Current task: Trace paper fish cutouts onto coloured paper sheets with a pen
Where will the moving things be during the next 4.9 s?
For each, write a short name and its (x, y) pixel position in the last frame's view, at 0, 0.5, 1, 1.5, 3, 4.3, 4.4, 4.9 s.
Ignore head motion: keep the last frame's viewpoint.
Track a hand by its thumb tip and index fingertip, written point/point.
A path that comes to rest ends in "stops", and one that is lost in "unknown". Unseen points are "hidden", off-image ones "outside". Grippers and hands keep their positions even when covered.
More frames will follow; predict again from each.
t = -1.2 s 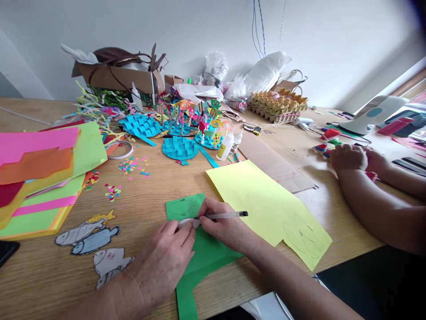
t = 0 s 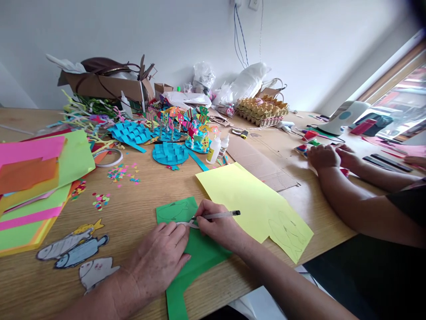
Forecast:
clear pen with black cap: (216, 215) (218, 215) (218, 213) (218, 215) (218, 225) (228, 231) stops
left hand: (185, 250)/(188, 238) (185, 250)/(189, 240) (183, 251)/(190, 236) (187, 252)/(193, 228) (184, 250)/(191, 232) stops
right hand: (200, 219)/(199, 221) (202, 219)/(201, 217) (202, 218)/(201, 216) (202, 217)/(202, 217) (203, 226)/(201, 228) (211, 232)/(210, 233) stops

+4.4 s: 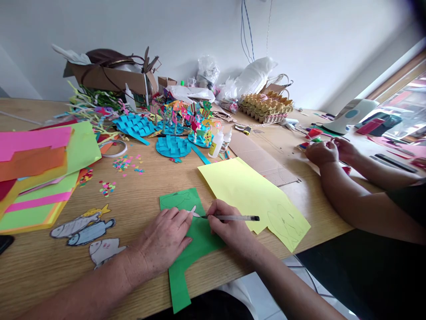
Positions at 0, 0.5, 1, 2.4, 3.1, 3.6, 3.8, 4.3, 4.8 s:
clear pen with black cap: (230, 218) (229, 217) (224, 214) (218, 213) (223, 217) (219, 218) (218, 219) (215, 226) (216, 229)
left hand: (186, 235)/(193, 220) (185, 236)/(191, 219) (185, 237)/(192, 219) (182, 234)/(190, 220) (181, 230)/(190, 223) (180, 226)/(189, 227) (179, 224)/(192, 223) stops
right hand: (212, 219)/(211, 220) (211, 219)/(210, 220) (208, 218)/(206, 220) (201, 216)/(200, 217) (204, 217)/(203, 219) (202, 218)/(199, 219) (201, 218)/(199, 220) (200, 223)/(197, 225) (200, 224)/(196, 226)

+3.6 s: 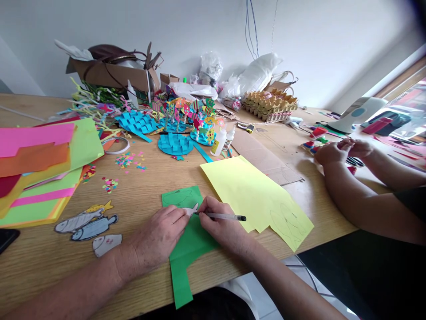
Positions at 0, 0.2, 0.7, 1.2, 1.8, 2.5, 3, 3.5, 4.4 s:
clear pen with black cap: (221, 216) (220, 217) (217, 223) (219, 227) (219, 224) (214, 226) (211, 226) (239, 235) (235, 237)
left hand: (182, 224)/(191, 224) (181, 221)/(194, 220) (180, 220)/(194, 218) (180, 219)/(192, 221) (181, 220)/(192, 221) (181, 220)/(194, 220) (182, 219)/(192, 223) (182, 219)/(190, 221) (176, 219)/(179, 214)
right hand: (204, 215)/(201, 217) (203, 216)/(201, 217) (202, 221)/(199, 222) (202, 222)/(198, 224) (202, 221)/(199, 223) (197, 224)/(194, 227) (191, 225)/(190, 228) (211, 224)/(212, 229) (210, 226)/(210, 231)

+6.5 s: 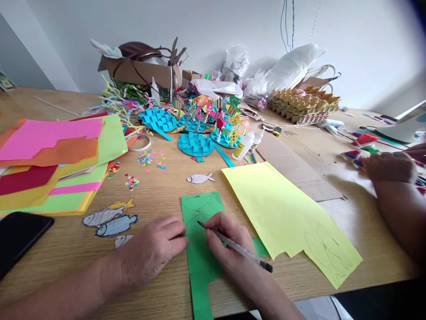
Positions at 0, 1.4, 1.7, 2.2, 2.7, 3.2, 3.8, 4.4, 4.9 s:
right hand: (210, 233)/(205, 235) (208, 233)/(205, 237) (210, 236)/(208, 243) (205, 230)/(201, 231) (208, 233)/(205, 236) (211, 234)/(208, 239) (207, 230)/(204, 233) stops

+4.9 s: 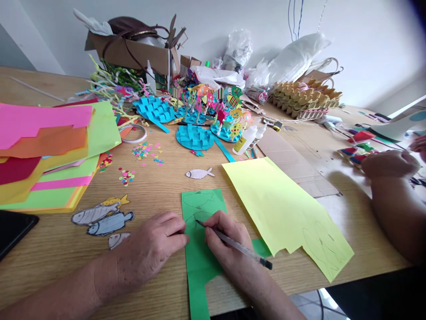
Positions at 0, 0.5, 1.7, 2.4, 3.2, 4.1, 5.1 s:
right hand: (209, 229)/(206, 234) (212, 234)/(211, 241) (205, 233)/(202, 237) stops

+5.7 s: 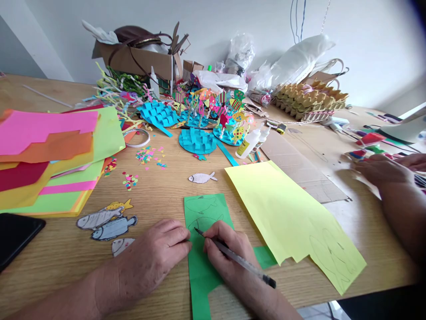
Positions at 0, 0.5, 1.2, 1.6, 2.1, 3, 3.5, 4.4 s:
clear pen with black cap: (234, 256) (234, 256) (268, 230) (231, 213) (223, 216) (224, 219) stops
left hand: (189, 250)/(195, 252) (188, 250)/(194, 253) (178, 235)/(190, 245) (171, 213)/(186, 223) (182, 219)/(189, 223) stops
right hand: (209, 240)/(205, 245) (210, 239)/(205, 244) (231, 211)/(230, 212) (211, 206)/(210, 207) (204, 207)/(201, 209) (206, 210)/(205, 214) (208, 213)/(208, 218) (206, 210)/(205, 214)

